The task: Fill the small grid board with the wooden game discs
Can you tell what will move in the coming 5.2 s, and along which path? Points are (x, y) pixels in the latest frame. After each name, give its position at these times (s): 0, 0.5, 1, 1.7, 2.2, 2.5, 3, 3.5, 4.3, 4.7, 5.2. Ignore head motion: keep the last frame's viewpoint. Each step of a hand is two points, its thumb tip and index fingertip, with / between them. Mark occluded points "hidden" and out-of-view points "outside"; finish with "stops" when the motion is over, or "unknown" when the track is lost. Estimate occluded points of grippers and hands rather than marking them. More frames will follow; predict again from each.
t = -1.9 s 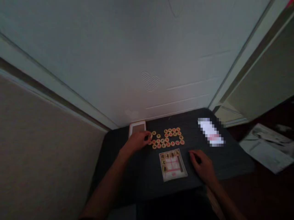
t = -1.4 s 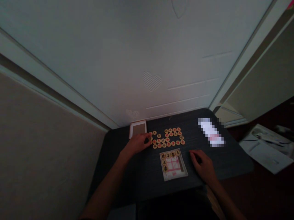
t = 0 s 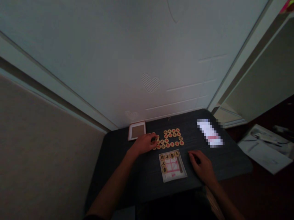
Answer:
wooden game disc: (155, 139) (152, 142) (159, 151) (163, 168) (165, 171) (170, 167) (167, 175) (167, 177) stops
left hand: (157, 142)/(158, 138) (155, 143)/(155, 138) (160, 154)/(159, 149) (165, 171)/(165, 168) (164, 175)/(165, 171) (162, 177)/(163, 170) (163, 178)/(165, 172) stops
right hand: (191, 156)/(188, 153) (191, 156)/(188, 153) (191, 156)/(188, 154) (185, 164)/(181, 160) (169, 173)/(166, 172) (171, 170)/(168, 167) (168, 175)/(166, 174) (168, 175)/(166, 177) (169, 169)/(166, 168) (170, 167)/(165, 166) (171, 167)/(166, 165)

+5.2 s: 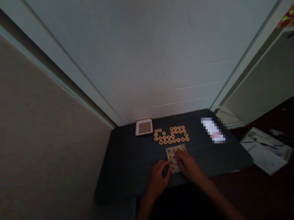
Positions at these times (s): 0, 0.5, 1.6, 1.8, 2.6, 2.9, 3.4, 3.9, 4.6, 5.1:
left hand: (170, 169)/(172, 164) (170, 169)/(172, 165) (167, 169)/(173, 164) (167, 167)/(170, 161) (172, 168)/(173, 162) (173, 165)/(173, 161) (171, 166)/(172, 161) (164, 160)/(165, 158) (159, 144)/(160, 140) (158, 144)/(159, 142)
right hand: (178, 159)/(173, 158) (180, 160)/(175, 159) (192, 155)/(189, 152) (192, 155)/(189, 153) (189, 159)/(192, 162) (189, 158)/(192, 163) (189, 158)/(190, 160) (191, 156)/(189, 155) (193, 152)/(191, 153) (192, 152)/(191, 153)

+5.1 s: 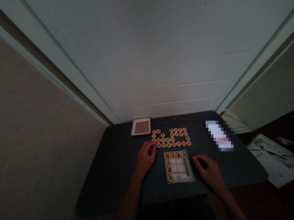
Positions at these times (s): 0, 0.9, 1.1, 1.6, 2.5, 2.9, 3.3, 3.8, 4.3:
wooden game disc: (175, 130) (175, 130) (175, 129) (176, 124) (176, 155) (176, 163) (176, 163) (175, 171) (175, 176)
left hand: (155, 147)/(157, 145) (155, 148)/(157, 145) (155, 148)/(157, 146) (155, 148)/(157, 146) (155, 148)/(158, 147) (156, 149)/(159, 147) (170, 176)/(172, 173) (171, 184)/(174, 180) (171, 184)/(174, 179)
right hand: (194, 160)/(193, 160) (179, 130)/(177, 129) (176, 129)/(174, 128) (175, 126)/(174, 124) (175, 158)/(172, 156) (176, 165)/(170, 165) (177, 165)/(174, 165) (177, 171)/(175, 172) (178, 177)/(176, 179)

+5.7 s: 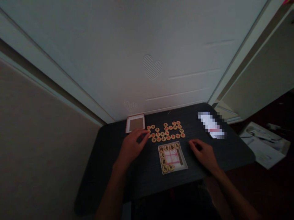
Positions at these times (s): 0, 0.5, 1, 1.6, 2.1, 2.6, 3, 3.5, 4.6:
wooden game disc: (153, 126) (153, 126) (153, 123) (156, 121) (175, 137) (177, 150) (178, 153) (179, 155) (181, 157)
left hand: (148, 136)/(149, 133) (154, 126)/(154, 125) (154, 125)/(154, 123) (157, 122)/(156, 120) (176, 139)/(178, 135) (175, 146)/(177, 146) (179, 156)/(179, 151) (179, 160)/(178, 155) (180, 162)/(179, 156)
right hand: (191, 143)/(189, 144) (193, 143)/(190, 144) (193, 142)/(190, 143) (193, 142)/(190, 143) (194, 144)/(191, 142) (179, 154)/(176, 149) (181, 158)/(178, 153) (182, 159)/(179, 154) (185, 163)/(181, 155)

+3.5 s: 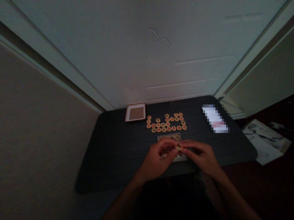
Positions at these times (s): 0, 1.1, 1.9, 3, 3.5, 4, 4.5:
left hand: (178, 152)/(178, 147) (180, 154)/(179, 148) (178, 150)/(177, 150) (179, 153)/(180, 149) (179, 155)/(181, 149) (178, 154)/(179, 144) (179, 153)/(181, 142)

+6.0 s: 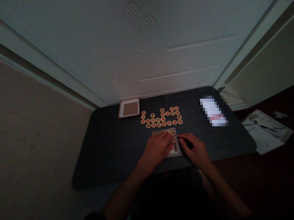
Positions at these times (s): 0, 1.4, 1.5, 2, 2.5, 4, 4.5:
wooden game disc: (159, 125) (159, 125) (159, 125) (159, 125) (159, 125) (161, 120) (166, 131)
left hand: (172, 144)/(173, 140) (171, 141)/(171, 138) (168, 139)/(169, 136) (157, 121)/(159, 121) (158, 122)/(159, 122) (161, 123)/(161, 119) (168, 134)/(169, 130)

